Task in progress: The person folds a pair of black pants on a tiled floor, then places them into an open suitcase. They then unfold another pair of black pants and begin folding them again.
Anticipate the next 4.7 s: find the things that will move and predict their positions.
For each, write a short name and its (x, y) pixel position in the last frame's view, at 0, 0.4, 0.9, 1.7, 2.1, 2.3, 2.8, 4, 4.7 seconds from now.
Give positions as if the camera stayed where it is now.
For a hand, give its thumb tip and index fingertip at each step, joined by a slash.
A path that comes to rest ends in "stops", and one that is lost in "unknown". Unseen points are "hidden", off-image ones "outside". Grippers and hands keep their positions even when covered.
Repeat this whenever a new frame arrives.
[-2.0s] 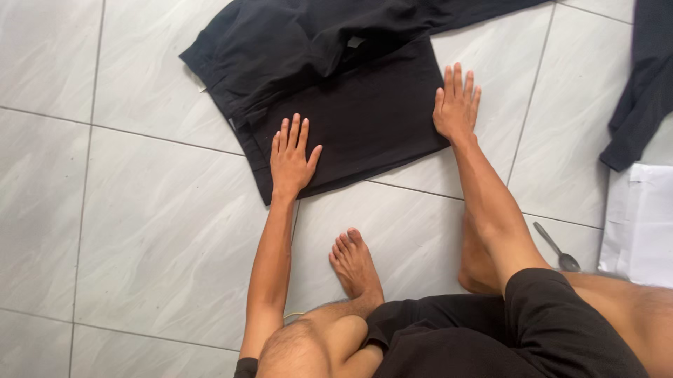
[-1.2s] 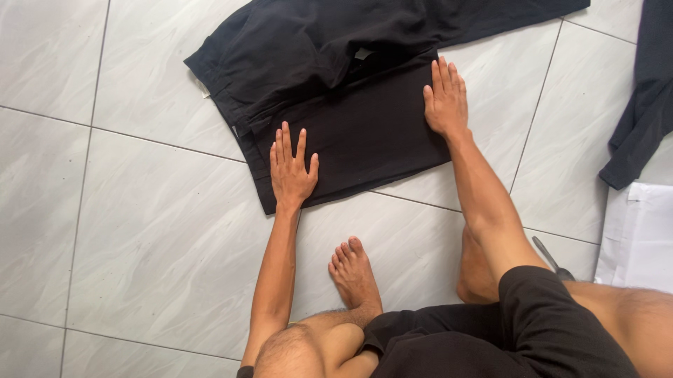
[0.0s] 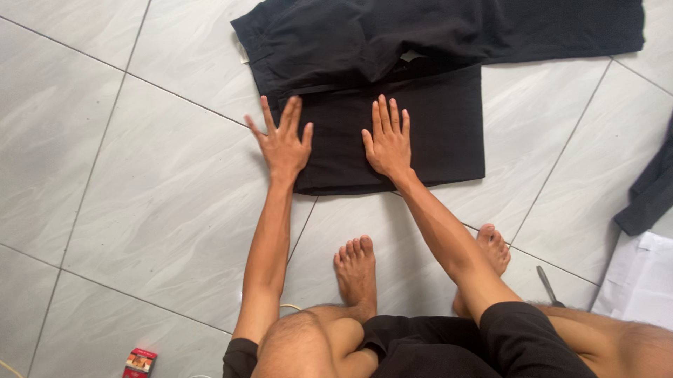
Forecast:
left hand: (318, 127)/(302, 101) (336, 138)/(332, 112) (333, 133)/(334, 113) (334, 135)/(331, 112) (345, 141)/(328, 117) (345, 140)/(331, 116) (343, 139)/(328, 115) (338, 127)/(328, 102) (336, 128)/(325, 101)
right hand: (367, 133)/(379, 104) (342, 145)/(355, 114) (461, 118)/(479, 97) (419, 144)/(434, 118) (417, 136)/(436, 119) (344, 170)/(349, 140) (410, 143)/(431, 120) (490, 95)/(523, 90) (446, 85)/(483, 64)

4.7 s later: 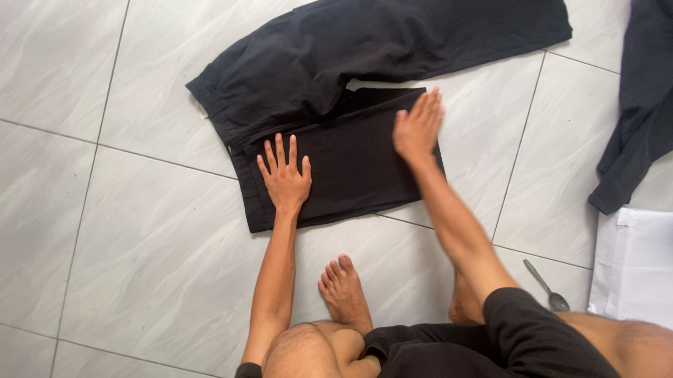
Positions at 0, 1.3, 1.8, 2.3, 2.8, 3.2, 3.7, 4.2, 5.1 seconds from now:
left hand: (304, 160)/(291, 137) (306, 162)/(283, 139) (306, 160)/(283, 136) (306, 162)/(286, 139) (311, 168)/(308, 153) (277, 174)/(294, 168) (284, 178)/(267, 164) (315, 158)/(302, 130) (322, 133)/(317, 105)
right hand: (399, 107)/(428, 86) (408, 121)/(423, 96) (380, 147)/(391, 117) (426, 143)/(435, 145) (407, 134)/(405, 125) (284, 197)/(282, 191) (342, 150)/(342, 138) (325, 116)/(331, 83) (325, 132)/(337, 102)

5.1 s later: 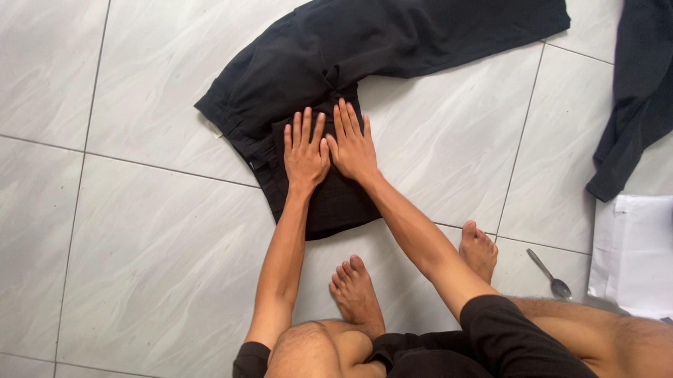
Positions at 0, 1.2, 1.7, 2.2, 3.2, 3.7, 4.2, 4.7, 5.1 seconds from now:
black pants with white tag: (326, 94) (326, 94) (326, 94) (326, 94) (372, 91) (369, 90) (368, 88) (364, 89) (371, 82)
left hand: (325, 136)/(318, 108) (304, 183)/(282, 166) (300, 182)/(289, 162) (258, 200)/(297, 181) (261, 178)/(264, 172) (255, 186)/(250, 182) (261, 182)/(237, 190) (252, 179)/(222, 181) (285, 157)/(270, 134)
right hand: (328, 134)/(338, 103) (354, 137)/(368, 108) (354, 141)/(351, 119) (381, 181)/(346, 177) (336, 145)/(338, 138) (325, 127)/(332, 125) (331, 131)/(338, 132) (335, 142)/(337, 128) (297, 149)/(285, 124)

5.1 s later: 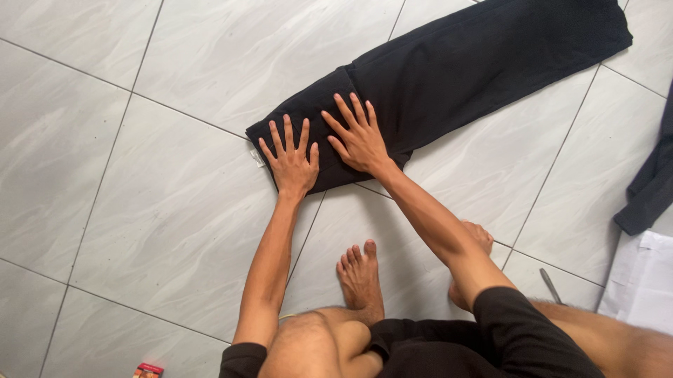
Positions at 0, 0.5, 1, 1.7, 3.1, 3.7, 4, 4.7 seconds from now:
black pants with white tag: (415, 92) (415, 92) (415, 92) (415, 92) (429, 91) (481, 70) (471, 60) (472, 63)
left hand: (316, 147)/(307, 121) (316, 148)/(303, 122) (310, 149)/(297, 121) (363, 114)/(360, 87) (282, 101)/(268, 96) (418, 97)/(407, 79) (404, 140)/(413, 106) (343, 149)/(356, 114)
right hand: (330, 141)/(324, 114) (316, 120)/(318, 86) (367, 104)/(360, 94) (370, 154)/(375, 126) (426, 143)/(436, 131) (437, 69)/(425, 80) (406, 87)/(414, 75) (412, 77)/(425, 82)

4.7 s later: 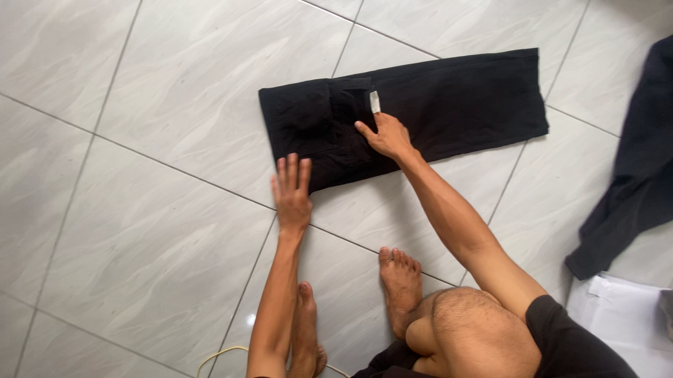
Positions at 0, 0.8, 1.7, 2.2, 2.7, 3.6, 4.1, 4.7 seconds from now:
black pants with white tag: (400, 116) (415, 130) stops
left hand: (294, 193)/(301, 162) (328, 135)/(300, 112) (349, 114)/(345, 85) (324, 109)/(308, 80) (329, 150)/(321, 123) (321, 166)/(304, 141) (324, 142)/(313, 122) (328, 134)/(323, 104)
right hand: (357, 123)/(375, 126) (455, 114)/(467, 94) (369, 113)/(382, 92) (358, 134)/(367, 107) (362, 126)/(368, 99) (297, 88)/(297, 59) (335, 104)/(341, 78) (377, 88)/(402, 70)

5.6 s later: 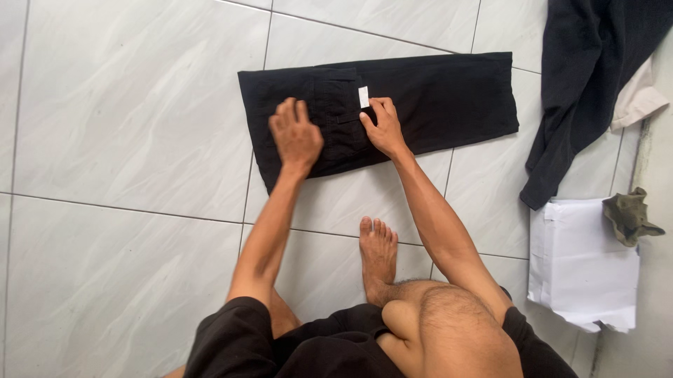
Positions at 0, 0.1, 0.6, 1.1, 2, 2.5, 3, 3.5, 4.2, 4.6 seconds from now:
black pants with white tag: (373, 113) (373, 117) (381, 118) (396, 118) (398, 118) (397, 119) (392, 119) (392, 119) (364, 134) (328, 137)
left hand: (312, 125)/(301, 100) (340, 117)/(326, 92) (353, 114)/(342, 111) (357, 121)/(348, 120) (345, 126)/(338, 124) (352, 128)/(346, 127) (375, 133)/(368, 103) (372, 140)/(383, 113) (380, 151)/(376, 130) (363, 137)/(351, 123)
right hand: (360, 115)/(364, 103) (362, 115)/(366, 102) (366, 113)/(365, 99) (361, 102)/(366, 104) (355, 115)/(363, 104) (351, 122)/(345, 119) (391, 116)/(385, 108) (461, 134)/(486, 129) (461, 122)/(466, 120) (376, 160)/(378, 158)

